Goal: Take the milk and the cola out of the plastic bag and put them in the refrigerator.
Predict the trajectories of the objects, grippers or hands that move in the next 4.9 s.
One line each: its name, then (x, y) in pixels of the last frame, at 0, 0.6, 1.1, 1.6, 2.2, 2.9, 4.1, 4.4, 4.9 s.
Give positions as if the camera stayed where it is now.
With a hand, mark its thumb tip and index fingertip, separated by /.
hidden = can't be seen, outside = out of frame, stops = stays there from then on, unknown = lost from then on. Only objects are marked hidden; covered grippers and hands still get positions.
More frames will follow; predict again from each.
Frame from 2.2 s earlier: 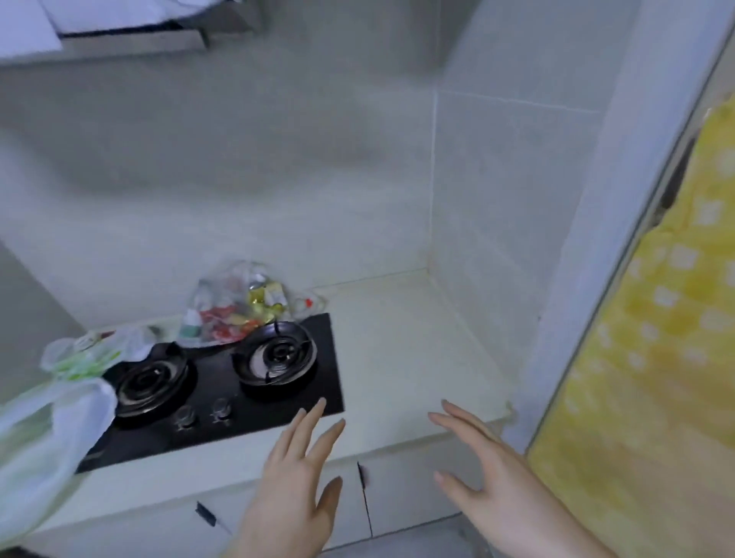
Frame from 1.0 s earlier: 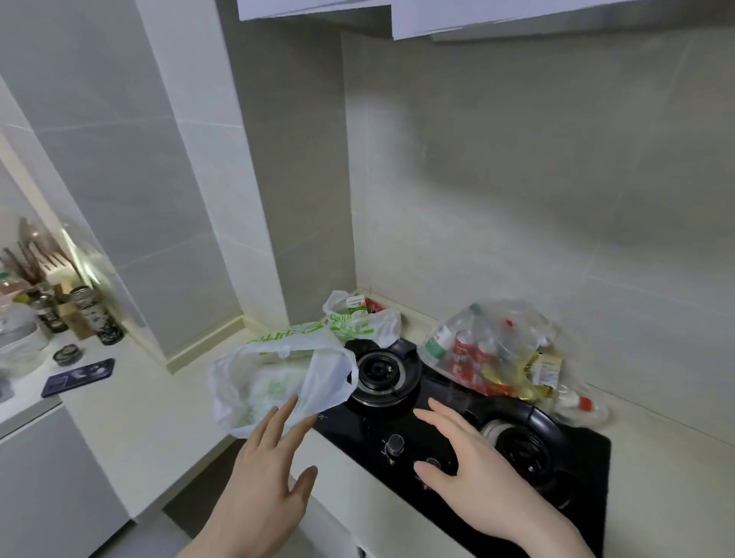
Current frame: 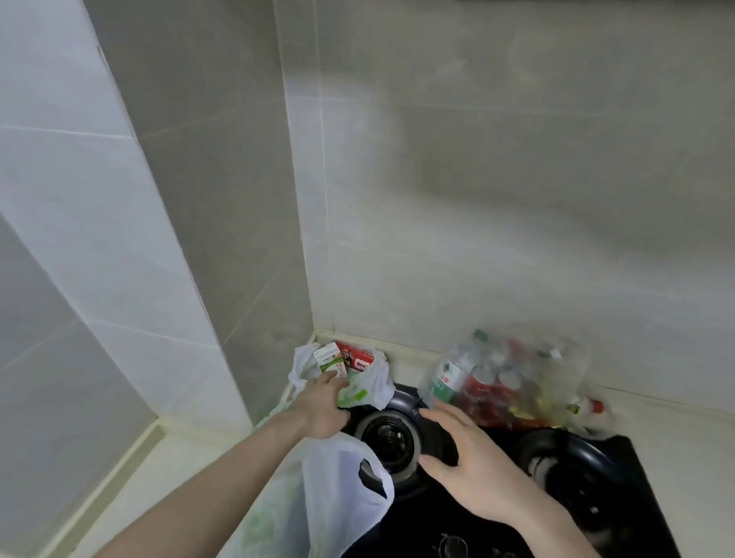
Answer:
white and green milk carton: (331, 362) (329, 360) (331, 355) (343, 358) (426, 417) (438, 406) (429, 412) (427, 414) (472, 457)
red cola can: (355, 357) (355, 357) (355, 357) (355, 357) (355, 357) (350, 351) (345, 347) (340, 324) (388, 387)
left hand: (343, 416)/(343, 380) (343, 398)/(348, 385) (342, 364)/(336, 360) (349, 377)/(351, 357) (371, 363)/(380, 357) (339, 364)/(341, 361) (358, 350)/(341, 343) (353, 334)/(340, 305) (399, 374)/(390, 338)
right hand: (420, 453)/(421, 402) (419, 448)/(419, 407) (437, 458)/(440, 416) (403, 439)/(407, 404) (414, 430)/(427, 416) (431, 407)/(444, 403) (423, 414)/(432, 405) (417, 418)/(426, 411) (459, 466)/(473, 454)

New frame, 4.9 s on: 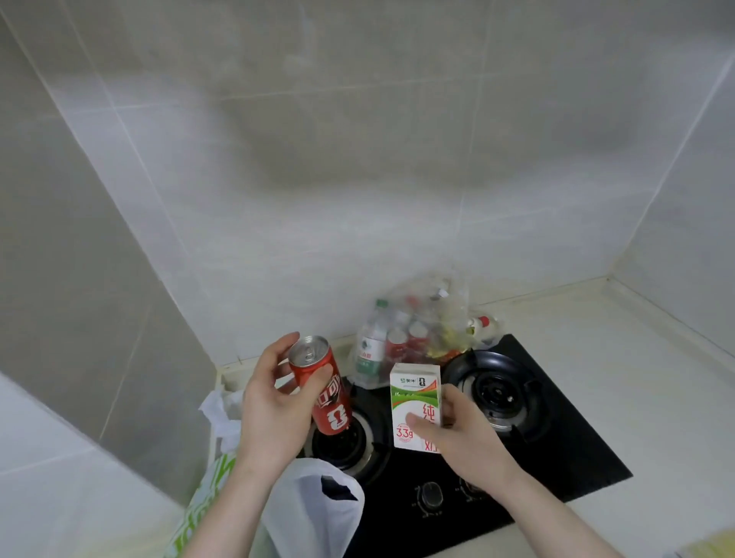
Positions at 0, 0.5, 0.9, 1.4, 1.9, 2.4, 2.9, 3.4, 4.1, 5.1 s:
white and green milk carton: (416, 407) (580, 427) outside hidden hidden hidden hidden hidden hidden hidden
red cola can: (320, 385) (537, 425) outside outside hidden hidden hidden hidden hidden hidden
left hand: (326, 368)/(303, 337) (507, 398)/(489, 347) outside outside unknown
right hand: (409, 421)/(416, 405) (575, 445)/(577, 408) outside unknown

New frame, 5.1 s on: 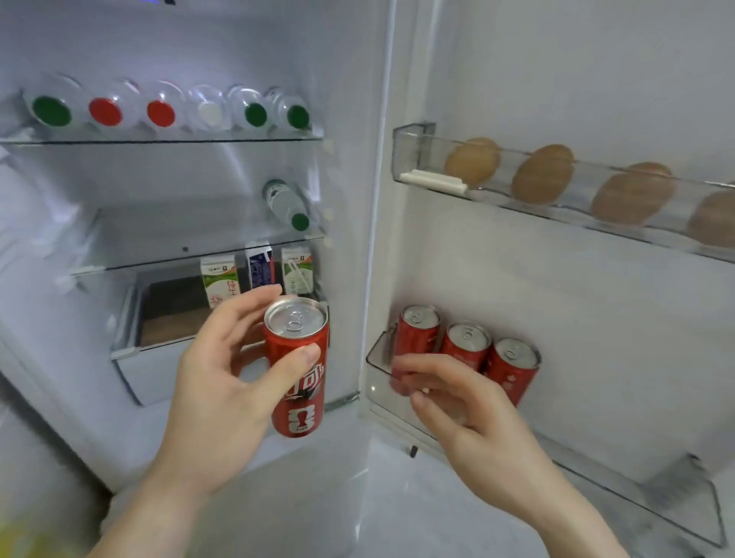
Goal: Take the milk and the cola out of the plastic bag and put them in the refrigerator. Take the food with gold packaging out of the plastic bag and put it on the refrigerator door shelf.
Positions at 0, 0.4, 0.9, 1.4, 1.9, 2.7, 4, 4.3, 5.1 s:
red cola can: (296, 367) (597, 411) (669, 427) (619, 434) (600, 431) (621, 441) hidden hidden hidden
left hand: (318, 357)/(284, 295) (575, 381)/(525, 298) (644, 399)/(615, 330) (607, 415)/(578, 356) (575, 414)/(567, 369) (402, 546)/(401, 494) unknown
right hand: (416, 394)/(394, 365) (608, 457)/(591, 435) (614, 529)/(591, 492) (609, 538)/(586, 502) (608, 535)/(582, 499) outside/(504, 515) unknown

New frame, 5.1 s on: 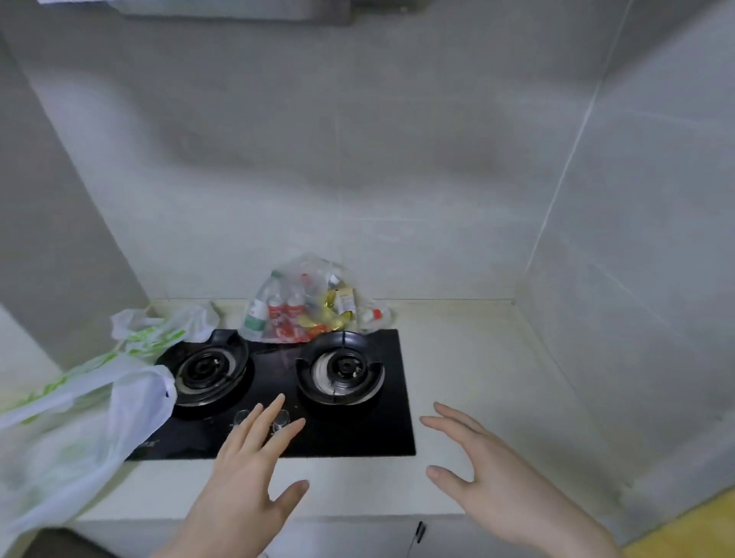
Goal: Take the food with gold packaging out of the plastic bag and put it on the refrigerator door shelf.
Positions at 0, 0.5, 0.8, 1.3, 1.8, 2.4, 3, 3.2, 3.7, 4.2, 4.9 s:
gold foil food packet: hidden hidden hidden hidden hidden hidden (341, 326) (340, 325) (357, 312) (380, 346) outside
gold foil food packet: hidden hidden hidden hidden (325, 292) (325, 292) (328, 291) (329, 291) (291, 276) (306, 297) (615, 448)
left hand: (308, 488)/(306, 421) (303, 412)/(285, 371) (283, 374)/(268, 337) (260, 330)/(254, 297) (277, 296)/(284, 274) (310, 304)/(306, 304) (324, 303)/(326, 308) (321, 302)/(329, 306) (282, 299)/(293, 279) (293, 323)/(311, 297) (557, 472)/(620, 457)
right hand: (429, 463)/(419, 412) (377, 365)/(363, 338) (356, 344)/(345, 324) (320, 304)/(335, 284) (280, 305)/(277, 312) (358, 312)/(360, 303) (350, 324)/(348, 320) (356, 318)/(348, 316) (365, 305)/(358, 298) (393, 340)/(385, 332) outside

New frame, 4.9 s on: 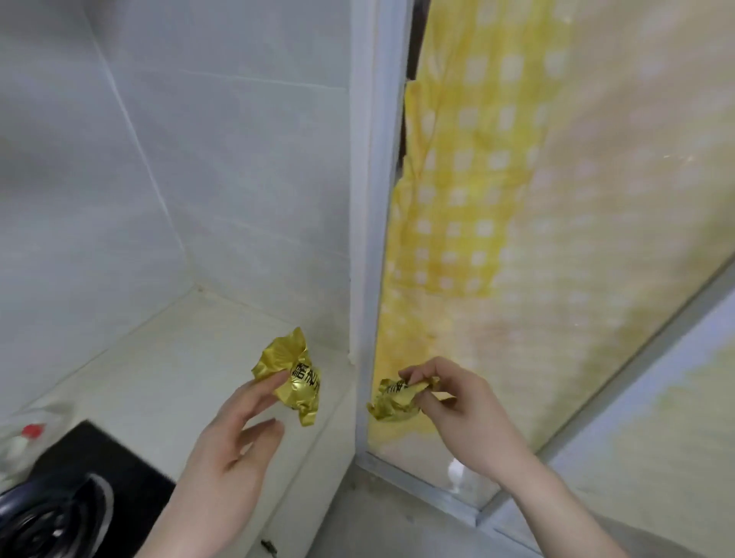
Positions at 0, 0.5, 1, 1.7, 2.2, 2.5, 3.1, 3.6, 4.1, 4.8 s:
gold foil food packet: (397, 398) (725, 407) outside hidden hidden hidden hidden hidden hidden hidden
gold foil food packet: (291, 374) (667, 329) outside hidden hidden hidden hidden hidden hidden hidden
left hand: (278, 426)/(296, 378) (620, 365)/(664, 331) outside unknown
right hand: (420, 393)/(410, 387) outside outside unknown

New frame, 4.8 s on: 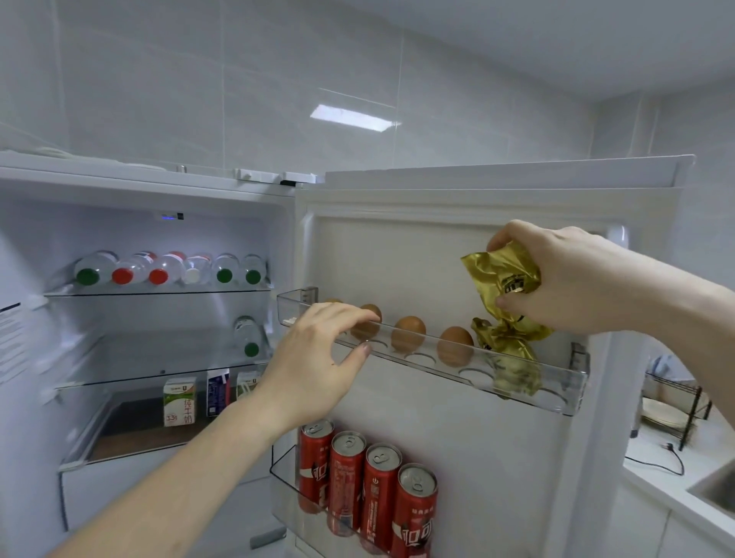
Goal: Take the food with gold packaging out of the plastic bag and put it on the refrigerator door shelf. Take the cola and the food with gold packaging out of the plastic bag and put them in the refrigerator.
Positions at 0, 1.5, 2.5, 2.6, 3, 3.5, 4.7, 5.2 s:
gold foil food packet: (509, 288) (418, 325) hidden hidden hidden hidden hidden hidden
left hand: (366, 344)/(376, 314) (354, 356)/(362, 295) outside unknown
right hand: (490, 295)/(488, 248) (413, 316)/(429, 303) outside outside unknown

